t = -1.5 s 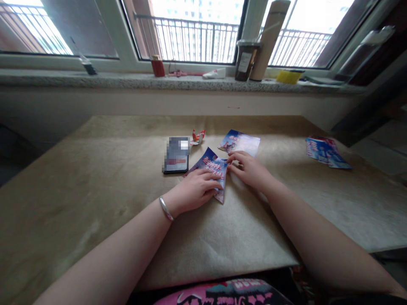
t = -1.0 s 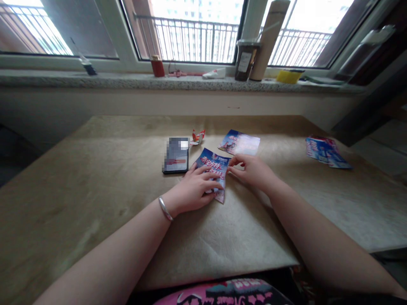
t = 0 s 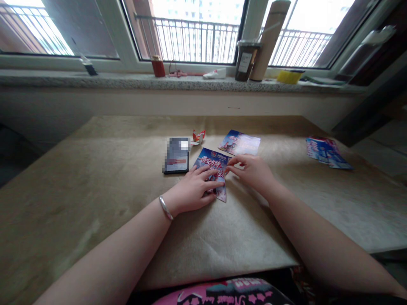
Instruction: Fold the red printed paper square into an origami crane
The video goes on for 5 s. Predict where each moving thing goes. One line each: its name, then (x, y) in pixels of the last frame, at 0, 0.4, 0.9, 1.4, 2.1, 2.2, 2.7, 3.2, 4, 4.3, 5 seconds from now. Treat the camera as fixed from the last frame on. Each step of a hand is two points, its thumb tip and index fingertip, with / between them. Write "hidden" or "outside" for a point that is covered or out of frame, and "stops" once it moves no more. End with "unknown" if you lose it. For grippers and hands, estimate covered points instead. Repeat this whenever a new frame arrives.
red and blue printed folded paper: (213, 169) (213, 168) (213, 169) (215, 170) (214, 176) (214, 178) (212, 174) stops
left hand: (215, 196)/(224, 185) (216, 195)/(224, 180) (217, 195)/(221, 176) (219, 198)/(218, 163) (216, 191)/(220, 157) (219, 194)/(219, 157) (216, 185)/(216, 152) (217, 184)/(215, 171) (217, 179)/(219, 174) (211, 171)/(214, 169) (214, 172)/(217, 175)
right hand: (229, 167)/(229, 167) (230, 166)/(230, 155) (229, 167)/(229, 164) (228, 166)/(230, 166) (225, 174)/(225, 175) (225, 174)/(225, 175) (223, 175)/(224, 176) (223, 174)/(221, 176) (220, 176)/(221, 177) (221, 175)/(221, 177) (218, 176)/(223, 177)

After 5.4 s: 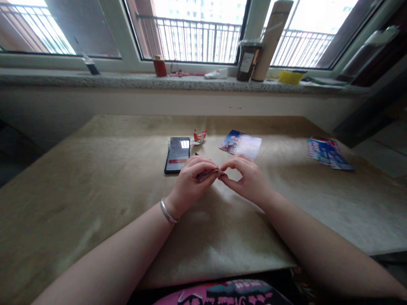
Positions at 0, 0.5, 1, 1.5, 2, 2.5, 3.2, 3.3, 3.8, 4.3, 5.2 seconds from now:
red and blue printed folded paper: (213, 173) (213, 162) (215, 163) (217, 160) (218, 161) (219, 160) (221, 168) (221, 168) (222, 176) (222, 179) (223, 181)
right hand: (221, 176)/(222, 174) (227, 170)/(225, 172) (225, 173)/(223, 169) (228, 172)/(225, 172) (228, 170)/(224, 170) (228, 170)/(224, 168) (229, 169)/(227, 170) (230, 170)/(227, 171) (232, 167)/(228, 168) (228, 170)/(223, 169) (226, 175)/(224, 175)

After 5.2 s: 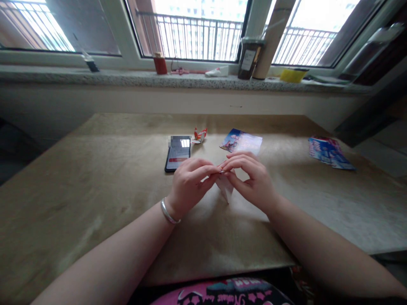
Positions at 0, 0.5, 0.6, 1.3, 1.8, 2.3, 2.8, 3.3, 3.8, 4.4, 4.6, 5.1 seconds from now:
red and blue printed folded paper: (224, 180) (224, 179) (224, 179) (224, 180) (224, 181) (223, 180) (223, 179) (223, 179) (222, 179) (222, 179) (223, 178) (224, 168)
left hand: (218, 175)/(220, 173) (218, 176)/(219, 176) (219, 176)/(219, 177) (219, 177)/(220, 176) (219, 178)/(220, 177) (220, 179)/(219, 177) (219, 177)/(221, 177) (217, 176)/(219, 177) (216, 175)/(217, 177) (215, 175)/(217, 176) (217, 175)/(216, 174) (208, 166)/(211, 165)
right hand: (228, 174)/(225, 174) (227, 174)/(224, 175) (227, 174)/(225, 174) (226, 176)/(222, 177) (225, 177)/(221, 177) (225, 177)/(222, 176) (226, 176)/(225, 177) (227, 176)/(227, 176) (228, 174)/(228, 175) (229, 173)/(227, 173) (230, 171)/(228, 173) (237, 164)/(235, 165)

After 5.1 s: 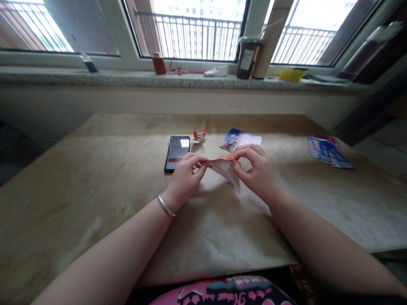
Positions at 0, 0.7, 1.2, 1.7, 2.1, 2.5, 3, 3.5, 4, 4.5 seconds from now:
red and blue printed folded paper: (224, 166) (219, 153) (221, 154) (215, 165) (215, 165) (212, 171) (212, 173) (216, 166) (215, 167) (212, 167)
left hand: (207, 165)/(210, 164) (200, 154)/(202, 154) (203, 162)/(207, 154) (206, 163)/(211, 162) (202, 159)/(209, 162) (199, 161)/(201, 157) (205, 171)/(205, 167) (213, 175)/(214, 170) (217, 185)/(216, 188) (211, 188)/(220, 187)
right hand: (237, 162)/(234, 162) (232, 166)/(230, 167) (230, 165)/(227, 167) (231, 166)/(227, 165) (227, 175)/(226, 175) (225, 187)/(224, 186) (226, 189)/(222, 185) (230, 180)/(230, 181) (233, 177)/(231, 176) (232, 173)/(229, 175)

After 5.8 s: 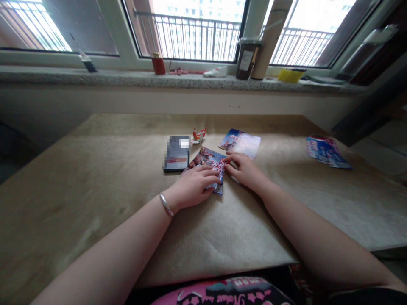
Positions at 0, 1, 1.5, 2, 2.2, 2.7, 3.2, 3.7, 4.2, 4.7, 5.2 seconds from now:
left hand: (213, 188)/(222, 185) (212, 192)/(225, 188) (213, 191)/(225, 184) (215, 190)/(220, 178) (216, 190)/(221, 177) (215, 189)/(217, 162) (217, 193)/(216, 157) (216, 188)/(222, 156) (213, 182)/(217, 152) (210, 174)/(213, 150) (207, 167)/(212, 154)
right hand: (225, 165)/(223, 163) (227, 163)/(225, 163) (227, 163)/(224, 152) (229, 166)/(228, 162) (229, 166)/(228, 162) (229, 173)/(225, 165) (229, 171)/(226, 166) (227, 165)/(227, 164) (226, 170)/(222, 167) (225, 170)/(221, 168) (222, 176)/(219, 166)

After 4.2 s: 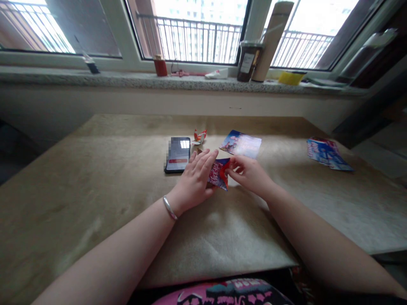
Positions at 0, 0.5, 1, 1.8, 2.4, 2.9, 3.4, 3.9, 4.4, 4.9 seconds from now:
red and blue printed folded paper: (218, 171) (216, 168) (214, 166) (217, 170) (217, 163) (221, 159) (221, 160) (223, 162) (223, 161) (221, 165)
left hand: (214, 184)/(219, 154) (212, 175)/(215, 152) (209, 169)/(214, 156) (213, 172)/(221, 170) (216, 173)/(221, 169) (216, 171)/(218, 168) (213, 168)/(214, 166) (213, 169)/(214, 168) (211, 169)/(213, 169) (218, 176)/(221, 175)
right hand: (228, 171)/(224, 168) (227, 171)/(223, 169) (224, 178)/(221, 167) (224, 171)/(222, 171) (230, 165)/(227, 166) (230, 166)/(229, 168) (230, 166)/(229, 165) (233, 165)/(231, 165) (234, 167)/(234, 168) (227, 174)/(224, 176)

